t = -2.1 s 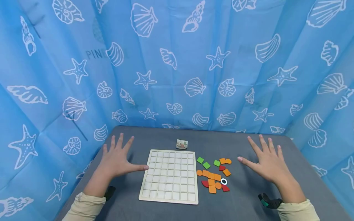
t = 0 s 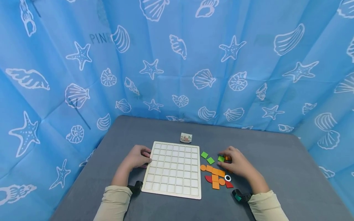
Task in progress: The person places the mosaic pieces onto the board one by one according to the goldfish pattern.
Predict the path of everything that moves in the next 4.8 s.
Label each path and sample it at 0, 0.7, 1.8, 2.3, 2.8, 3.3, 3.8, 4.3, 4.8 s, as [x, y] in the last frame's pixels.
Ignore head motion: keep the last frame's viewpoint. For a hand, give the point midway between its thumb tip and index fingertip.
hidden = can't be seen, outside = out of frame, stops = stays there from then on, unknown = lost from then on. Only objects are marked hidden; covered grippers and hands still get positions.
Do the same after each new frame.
green square tile: [221, 158] [221, 159] [198, 159] [194, 160] stops
right hand: [221, 159] [223, 160] [201, 160] [196, 162] [196, 162] [197, 162] [206, 156] [213, 160] [208, 159]

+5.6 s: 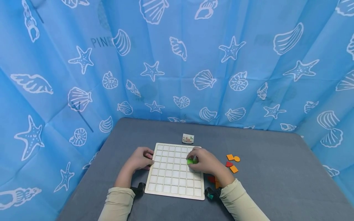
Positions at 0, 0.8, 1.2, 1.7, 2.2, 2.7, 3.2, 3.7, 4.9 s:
green square tile: [206, 155] [206, 155] [207, 155] [196, 153] [190, 156] stops
orange square tile: [230, 157] [230, 157] [230, 157] [230, 157] [230, 157] [230, 157] [231, 157] [231, 156] [216, 152]
right hand: [191, 163] [207, 154] [210, 157] [199, 155] [193, 156] [195, 156] [204, 153] [235, 154] [221, 154]

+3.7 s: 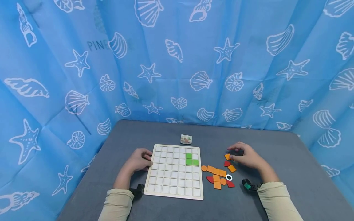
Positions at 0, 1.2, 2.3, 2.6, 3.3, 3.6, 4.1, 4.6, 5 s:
orange square tile: [228, 157] [213, 153] [182, 167] stops
right hand: [232, 154] [218, 154] [186, 169] [186, 170] [190, 167] [187, 169] [196, 164] [233, 168] [235, 170]

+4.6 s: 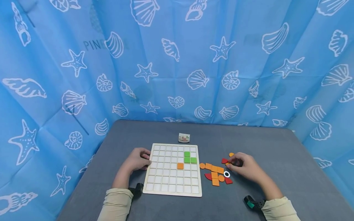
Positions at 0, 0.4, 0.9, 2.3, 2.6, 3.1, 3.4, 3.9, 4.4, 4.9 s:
orange square tile: [228, 165] [230, 165] [228, 162] [180, 173] stops
right hand: [230, 164] [232, 166] [231, 164] [183, 174] [183, 174] [197, 165] [212, 163] [222, 171] [222, 172] [217, 168]

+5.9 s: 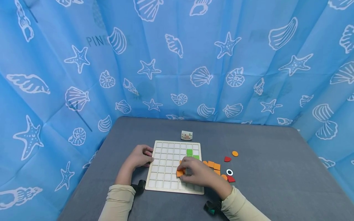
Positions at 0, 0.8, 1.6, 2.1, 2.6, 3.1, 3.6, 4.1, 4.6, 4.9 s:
orange square tile: [211, 164] [211, 164] [211, 164] [211, 164] [211, 164] [211, 164] [197, 160] [179, 161] [176, 162] [176, 163]
right hand: [182, 175] [186, 179] [190, 174] [212, 165] [214, 166] [212, 166] [198, 162] [180, 163] stops

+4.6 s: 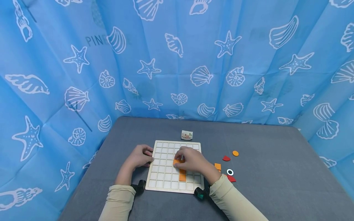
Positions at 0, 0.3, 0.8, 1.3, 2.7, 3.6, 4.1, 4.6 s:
red quarter-circle tile: [226, 158] [226, 158] [226, 159] [226, 159] [205, 161] [190, 177] stops
right hand: [178, 164] [179, 163] [210, 157] [229, 159] [207, 163] [191, 180] [193, 177] [216, 166]

